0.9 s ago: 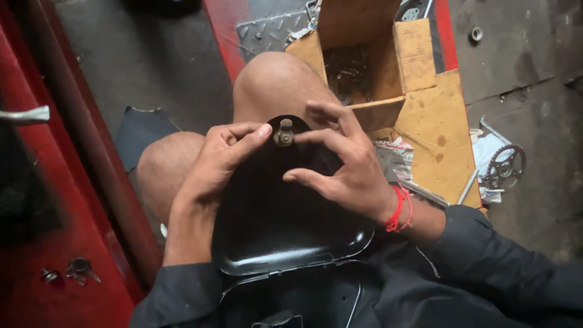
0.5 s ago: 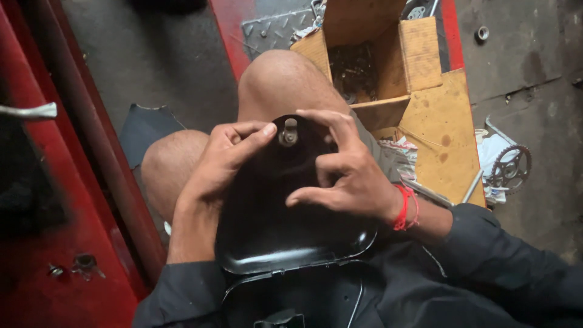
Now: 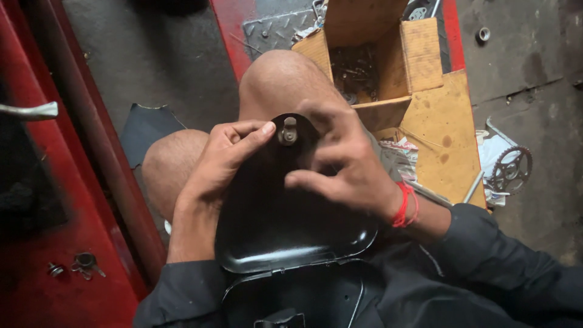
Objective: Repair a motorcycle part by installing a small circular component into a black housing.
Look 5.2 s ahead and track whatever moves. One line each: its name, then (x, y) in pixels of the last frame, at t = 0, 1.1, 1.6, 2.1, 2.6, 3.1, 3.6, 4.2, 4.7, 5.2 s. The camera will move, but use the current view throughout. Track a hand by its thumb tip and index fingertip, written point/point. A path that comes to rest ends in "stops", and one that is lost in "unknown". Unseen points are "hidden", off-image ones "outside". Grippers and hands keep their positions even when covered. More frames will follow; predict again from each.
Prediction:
black metal housing with hinged lid: (291, 211) (287, 208) (282, 199) (281, 195) (278, 193) (279, 191) (280, 193) stops
small round metal lock with latch tab: (289, 135) (280, 128) (275, 134) (278, 130) (274, 120) (276, 118) (274, 122) (270, 121) stops
left hand: (270, 131)/(284, 132) (262, 125)/(274, 126) (251, 133)/(264, 132) (254, 128)/(268, 130) (246, 124)/(263, 122) (249, 121)/(263, 122) (250, 122)/(264, 120) (248, 121)/(261, 120) (252, 124)/(267, 124) (247, 123)/(262, 122)
right hand: (288, 191)/(301, 144) (284, 150)/(295, 132) (283, 145)/(274, 116) (285, 140)/(276, 118) (281, 133)/(273, 106) (278, 132)/(276, 111) (280, 135)/(277, 112) (275, 135)/(281, 114) (278, 136)/(280, 120) (272, 137)/(279, 117)

